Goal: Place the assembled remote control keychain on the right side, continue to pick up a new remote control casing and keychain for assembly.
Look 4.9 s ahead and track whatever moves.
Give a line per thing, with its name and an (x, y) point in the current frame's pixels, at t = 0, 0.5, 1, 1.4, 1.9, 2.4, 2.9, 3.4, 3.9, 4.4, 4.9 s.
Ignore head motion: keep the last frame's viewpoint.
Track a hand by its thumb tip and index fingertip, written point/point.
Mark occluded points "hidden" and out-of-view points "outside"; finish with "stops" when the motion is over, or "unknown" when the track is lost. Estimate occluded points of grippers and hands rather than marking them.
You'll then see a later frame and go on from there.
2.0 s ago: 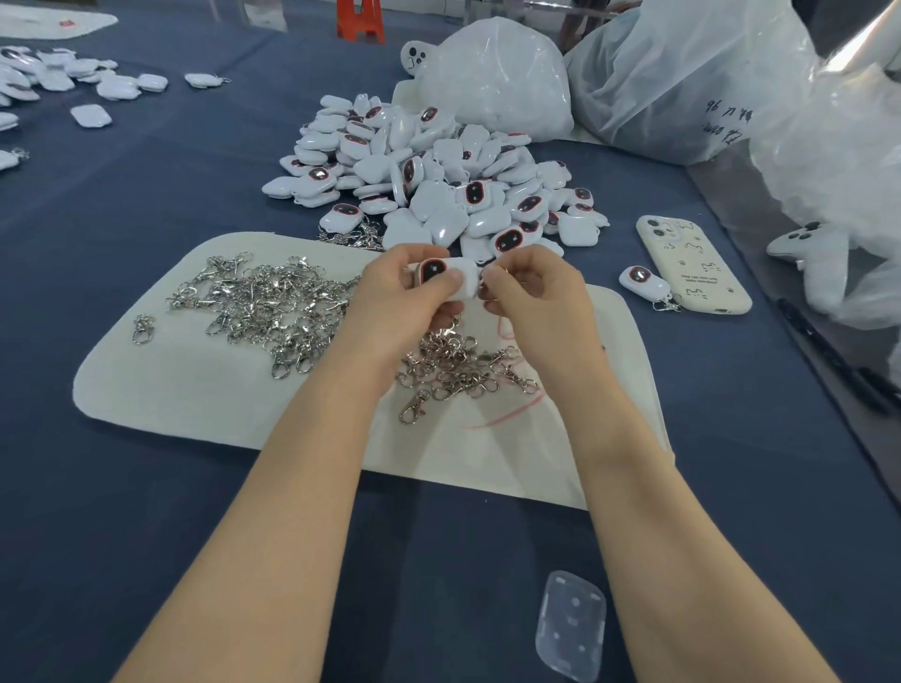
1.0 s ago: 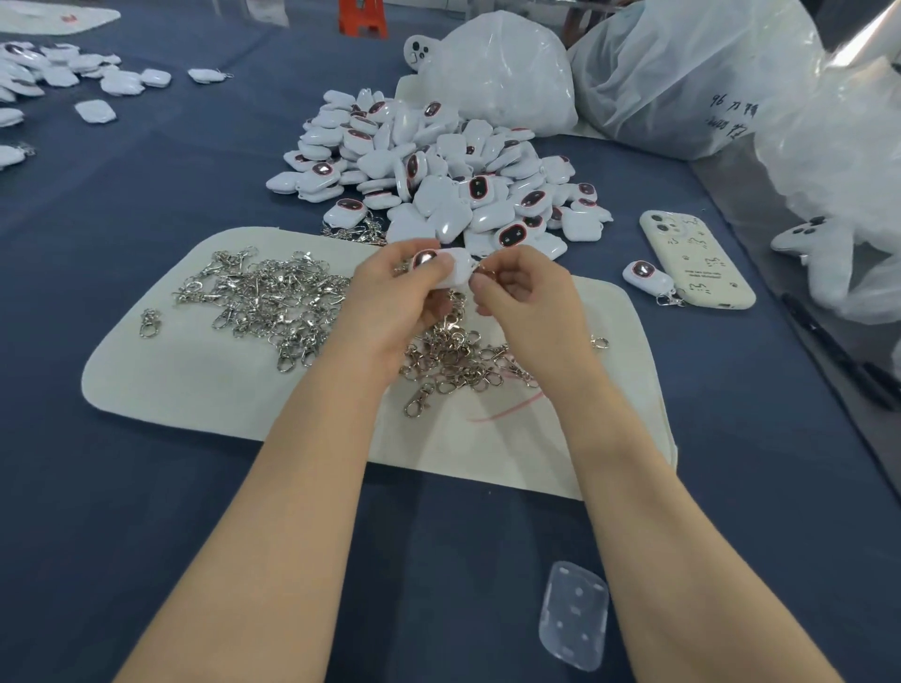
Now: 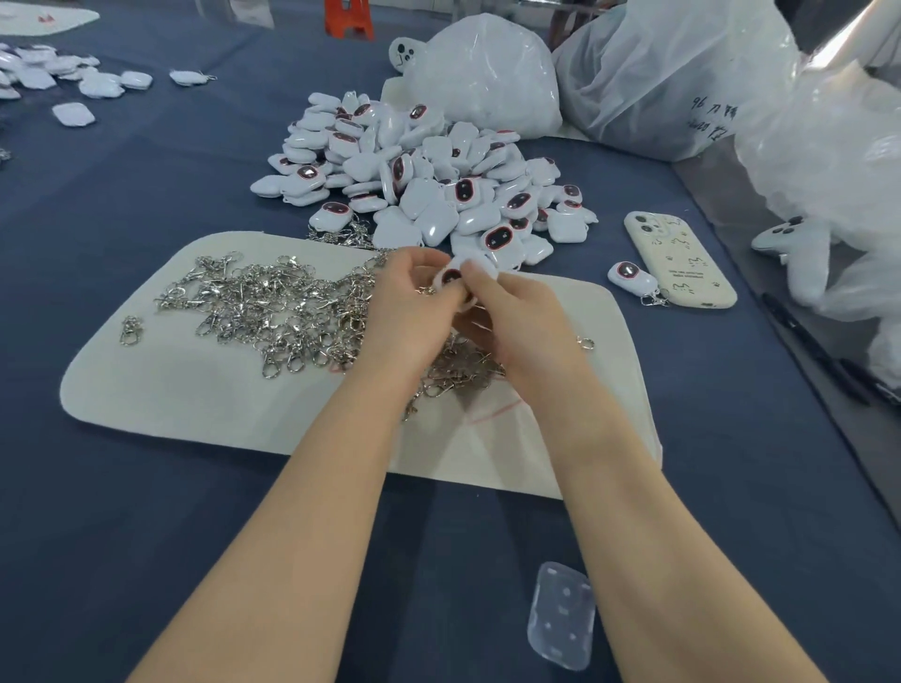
white remote casing with dark red button: (463, 276) (600, 284) (595, 300) stops
white remote casing with dark red button: (503, 245) (503, 245) (491, 242) (439, 276) (415, 288) (416, 293) (411, 290) (418, 294) (415, 293) (419, 292) (424, 290)
silver metal keychain clasp: hidden hidden hidden (491, 317) (479, 311) (465, 312) (464, 295) (456, 276) stops
left hand: (461, 278)/(453, 258) (427, 257)/(426, 239) (426, 265)/(431, 252) (456, 258)/(456, 243) (426, 262)/(431, 257) (423, 283)/(422, 245) (437, 275)/(452, 270) (454, 274)/(461, 278) (448, 268)/(457, 280) (446, 273)/(446, 276) (445, 269)/(449, 273)
right hand: (459, 268)/(444, 298) (572, 281)/(599, 245) (486, 252)/(484, 253) (472, 265)/(474, 235) (490, 299)/(496, 297) (468, 302)/(464, 301) (470, 281)/(468, 278) (471, 276)/(455, 272) (460, 276)/(456, 273) (461, 272)/(459, 271) (460, 274)/(464, 270)

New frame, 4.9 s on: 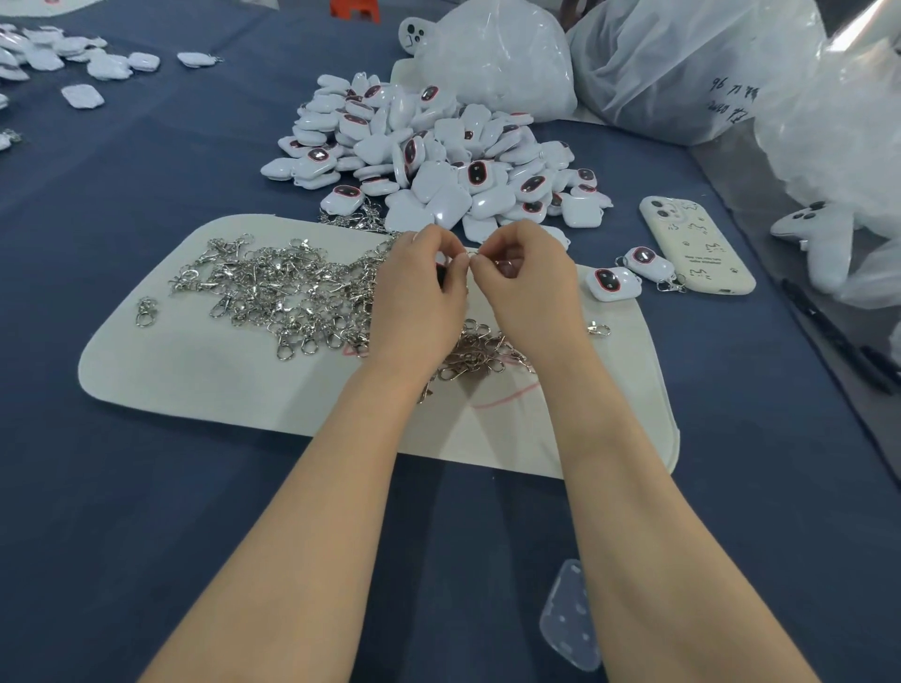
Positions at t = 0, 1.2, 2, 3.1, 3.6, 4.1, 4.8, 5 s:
silver metal keychain clasp: (470, 255) (470, 258) (473, 259) (472, 265) (466, 271) (465, 273) (489, 273) (489, 274)
left hand: (459, 252)/(464, 256) (465, 256)/(461, 261) (467, 260)/(464, 264) (465, 265)/(465, 272) (458, 265)/(463, 272) (459, 269)/(464, 275) (466, 260)/(463, 230) (467, 255)/(480, 235)
right hand: (475, 257)/(480, 252) (479, 261)/(481, 256) (482, 263)/(481, 254) (478, 269)/(479, 263) (472, 272)/(471, 265) (472, 268)/(474, 264) (496, 257)/(494, 256) (496, 256)/(493, 252)

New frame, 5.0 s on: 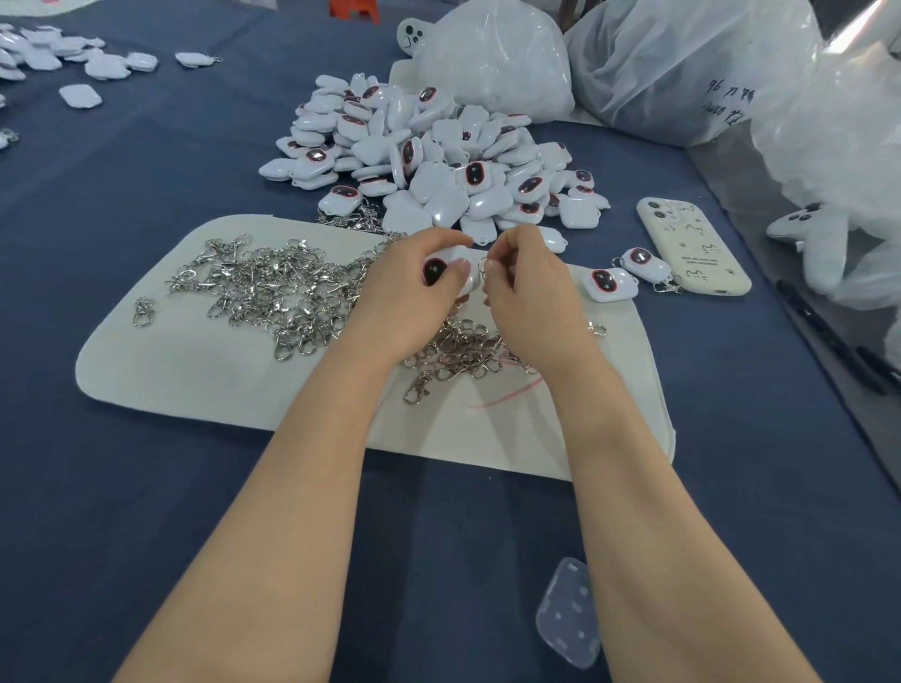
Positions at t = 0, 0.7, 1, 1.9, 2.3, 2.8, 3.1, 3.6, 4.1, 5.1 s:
white remote casing with dark red button: (449, 269) (438, 270) (436, 269) (446, 263) (441, 262) (447, 267) (443, 270) (444, 254) (449, 265) (443, 240)
silver metal keychain clasp: (486, 275) (469, 286) (468, 290) (475, 251) (475, 266) (478, 243) (481, 246) (508, 246) (507, 235) (510, 234)
left hand: (465, 256)/(478, 236) (452, 268)/(460, 250) (447, 260)/(460, 250) (448, 247)/(462, 236) (447, 244)/(462, 235) (450, 248)/(466, 247) (455, 249)/(469, 252) (454, 238)/(462, 224) (457, 244)/(468, 242) (453, 223)/(460, 209)
right hand: (494, 256)/(490, 253) (485, 272)/(472, 268) (481, 274)/(469, 265) (485, 239)/(480, 247) (481, 260)/(472, 267) (475, 244)/(474, 242) (477, 244)/(478, 246) (485, 243)/(489, 238) (487, 242)/(488, 231) (488, 238)/(494, 215)

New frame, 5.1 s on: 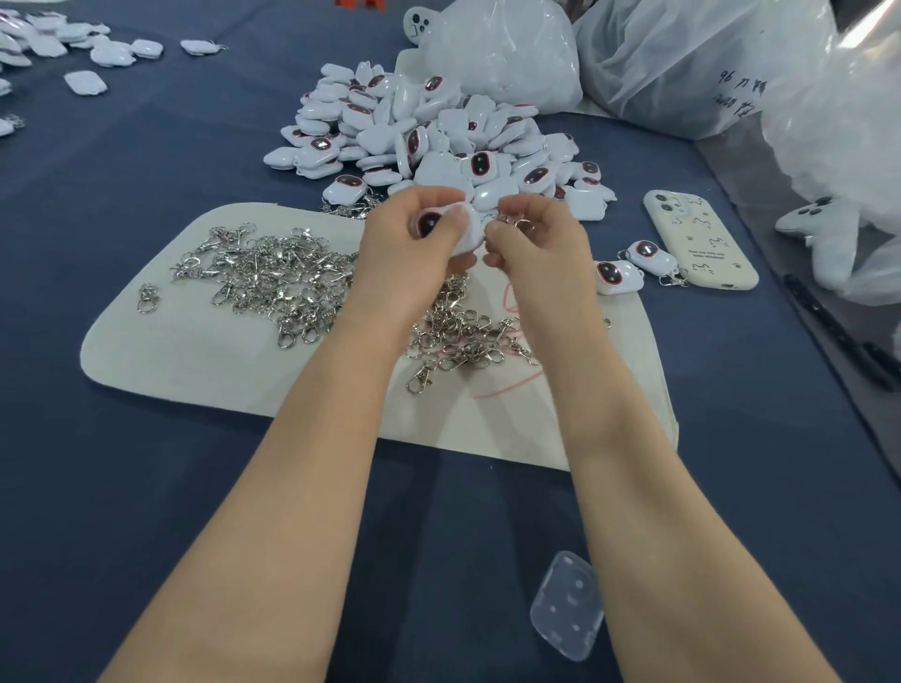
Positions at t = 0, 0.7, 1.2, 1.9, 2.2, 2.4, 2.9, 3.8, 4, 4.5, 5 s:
white remote casing with dark red button: (448, 228) (440, 226) (436, 233) (465, 256) (543, 246) (582, 251) (570, 254) stops
white remote casing with dark red button: (409, 201) (409, 201) (409, 201) (409, 201) (409, 201) (409, 201) (409, 201) (398, 214) (401, 212) (408, 191) (395, 220)
silver metal keychain clasp: (515, 224) (496, 223) (484, 234) (492, 276) (512, 280) (525, 282) (557, 288) stops
left hand: (458, 211)/(465, 197) (453, 206)/(463, 193) (451, 215)/(457, 207) (467, 252)/(475, 237) (445, 234)/(445, 209) (419, 228)/(429, 208) (355, 221)/(362, 211) (349, 220)/(355, 207) (354, 222)/(359, 205) (422, 218)/(433, 214) (413, 201)/(418, 212)
right hand: (493, 227)/(499, 204) (488, 224)/(483, 233) (486, 237)/(483, 230) (477, 236)/(477, 251) (551, 228)/(561, 235) (617, 257)/(620, 227) (406, 218)/(408, 203) (392, 222)/(393, 217) (405, 210)/(403, 219) (445, 230)/(425, 242) (444, 298)/(456, 287)

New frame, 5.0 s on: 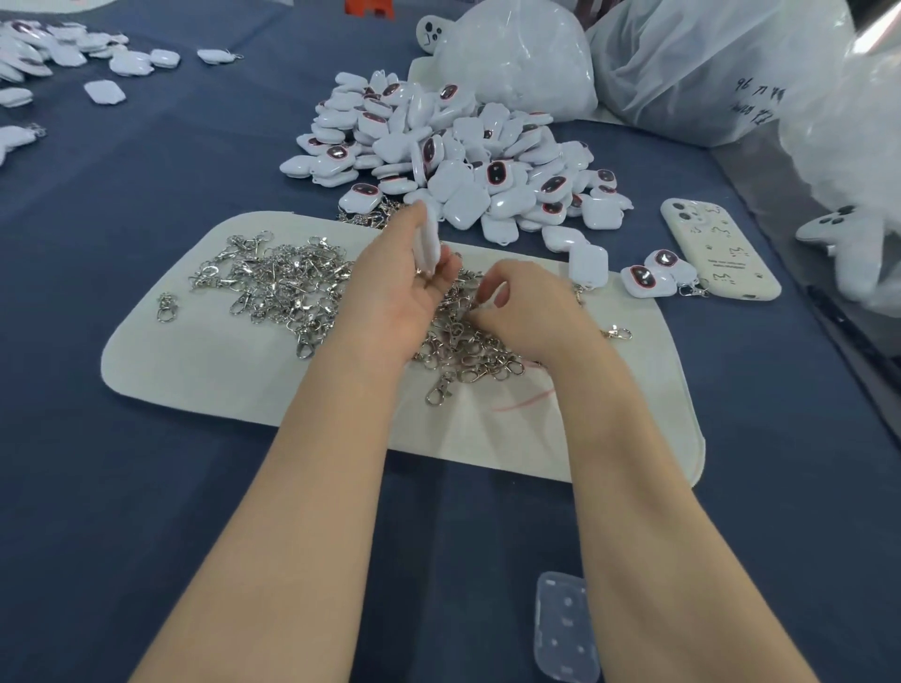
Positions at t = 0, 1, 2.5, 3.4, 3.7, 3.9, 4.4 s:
white remote casing with dark red button: (427, 235) (449, 246) stops
silver metal keychain clasp: (474, 310) (519, 264) (483, 263) stops
left hand: (433, 211)/(438, 222) (445, 249)/(423, 225) (478, 252)/(484, 260) (472, 238)/(474, 242) stops
right hand: (462, 308)/(473, 297) (514, 237)/(491, 231) (493, 243)/(491, 233) (485, 240)/(491, 234) (481, 238)/(487, 239) stops

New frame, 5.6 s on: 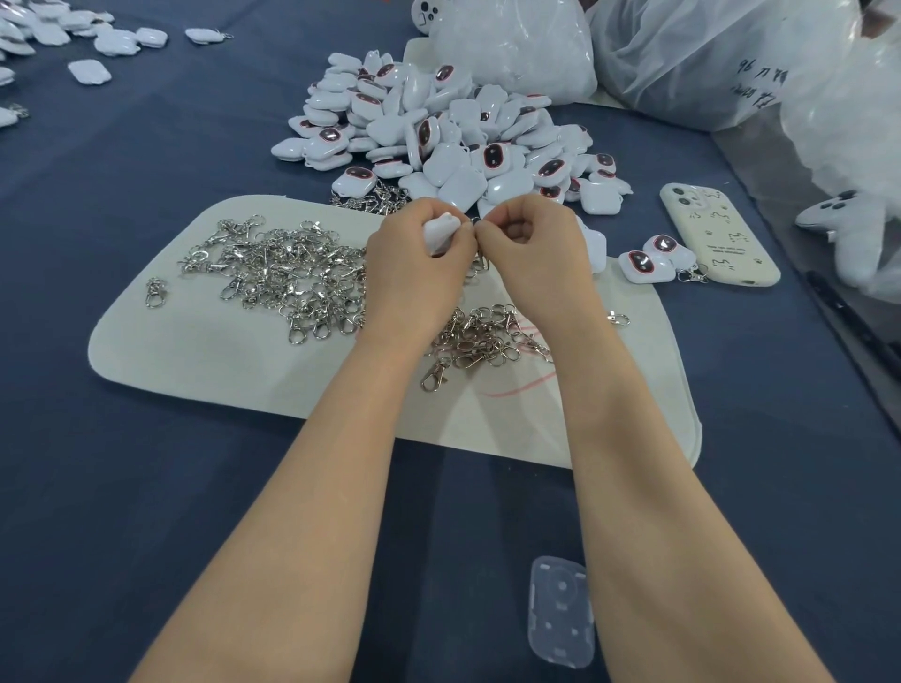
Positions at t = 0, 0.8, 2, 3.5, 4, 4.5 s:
white remote casing with dark red button: (441, 231) (440, 232) (462, 250) (443, 233) (453, 233) (451, 233)
left hand: (463, 225)/(468, 228) (464, 230)/(469, 234) (480, 244)/(472, 232) (462, 223)/(469, 229) (462, 214)/(467, 223) (465, 214)/(472, 232)
right hand: (480, 228)/(481, 228) (480, 231)/(484, 232) (495, 246)/(497, 241) (477, 236)/(483, 209) (487, 221)/(468, 220) (479, 229)/(468, 214)

